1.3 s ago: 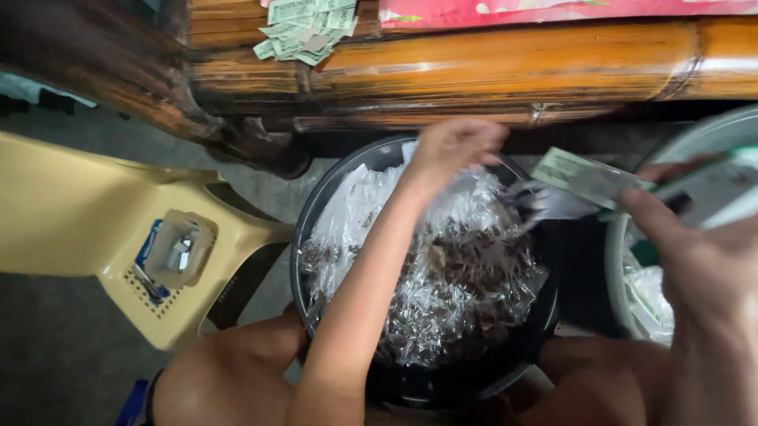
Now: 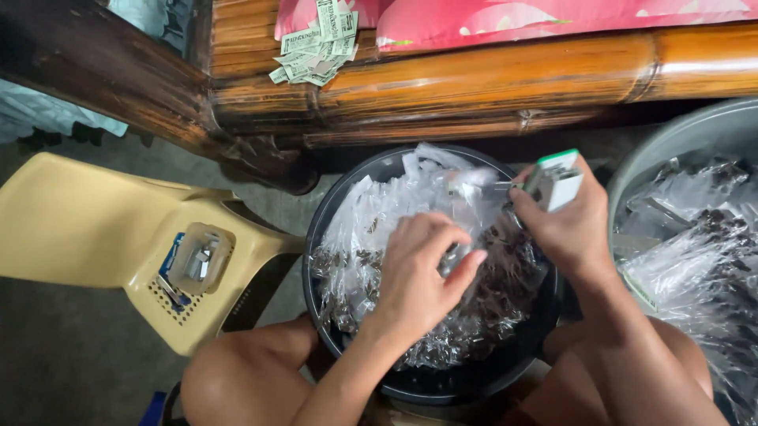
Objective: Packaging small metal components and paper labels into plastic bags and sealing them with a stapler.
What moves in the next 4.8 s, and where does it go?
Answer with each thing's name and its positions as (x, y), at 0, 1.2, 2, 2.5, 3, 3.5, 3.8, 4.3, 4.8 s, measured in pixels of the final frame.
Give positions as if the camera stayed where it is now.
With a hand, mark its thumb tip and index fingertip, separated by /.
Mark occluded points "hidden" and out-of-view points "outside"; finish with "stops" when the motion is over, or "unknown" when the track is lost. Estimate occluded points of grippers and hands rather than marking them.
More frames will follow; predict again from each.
green and white stapler: (552, 182) (540, 174) (602, 176) (667, 225) (655, 173) (578, 185) (600, 202) (583, 188) (550, 166)
plastic packets with green label card: (512, 195) (503, 229) (523, 196) (571, 194) (546, 177) (532, 215) (529, 229) (515, 228) (514, 239)
clear plastic bag of metal parts: hidden hidden (435, 154) (434, 165) (431, 153) (517, 193) (526, 214) (502, 217) (503, 228)
left hand: (478, 249)/(466, 241) (508, 220)/(501, 216) (504, 186)/(508, 166) (449, 159)/(436, 170) (439, 152)/(433, 150) (521, 228)/(506, 215) (532, 214)/(541, 181) (500, 211)/(507, 190) (504, 221)/(500, 198)
right hand: (511, 196)/(529, 179) (528, 145)/(532, 184) (570, 190)/(589, 177) (645, 210)/(679, 188) (594, 183)/(613, 164) (521, 196)/(546, 182) (547, 217)/(567, 204) (542, 202)/(559, 192) (531, 139)/(535, 179)

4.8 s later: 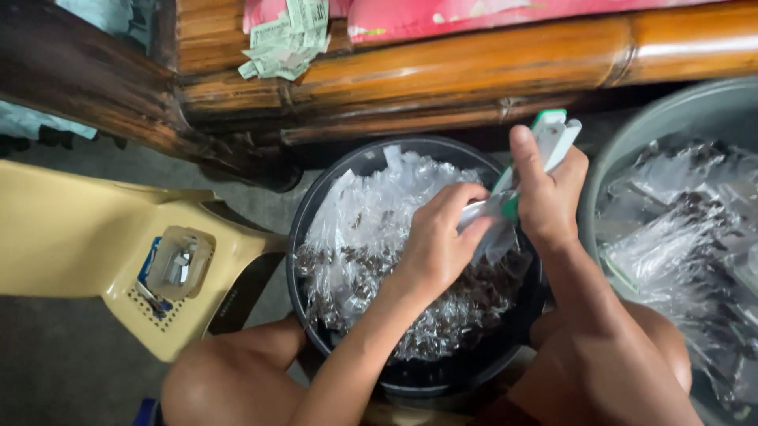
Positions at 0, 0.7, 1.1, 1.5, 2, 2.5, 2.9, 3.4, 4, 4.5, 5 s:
green and white stapler: (535, 160) (534, 162) (538, 168) (543, 177) (541, 169) (537, 167) (529, 171) (538, 162) (508, 176) (493, 197) (499, 185)
plastic packets with green label card: (500, 237) (498, 230) (492, 223) (491, 224) (502, 238) (496, 231) (497, 243) (464, 215) (483, 239) (462, 238) (477, 248)
clear plastic bag of metal parts: (488, 227) (486, 224) (484, 216) (486, 219) (492, 230) (487, 225) (488, 234) (459, 213) (477, 234) (457, 236) (470, 246)
left hand: (489, 219)/(485, 195) (490, 213)/(489, 210) (476, 204)/(477, 191) (475, 202)/(484, 195) (494, 217)/(497, 203) (493, 220)/(492, 202) (502, 229)/(497, 210) (456, 211)/(450, 198) (497, 230)/(479, 206) (462, 226)/(454, 213) (486, 241)/(472, 226)
right hand: (515, 132)/(520, 173) (514, 132)/(525, 169) (513, 148)/(520, 149) (513, 170)/(518, 142) (531, 130)/(531, 172) (513, 136)/(523, 172) (509, 140)/(520, 175) (539, 125)/(534, 151) (492, 140)/(498, 178) (465, 207)/(472, 174) (482, 152)/(490, 187)

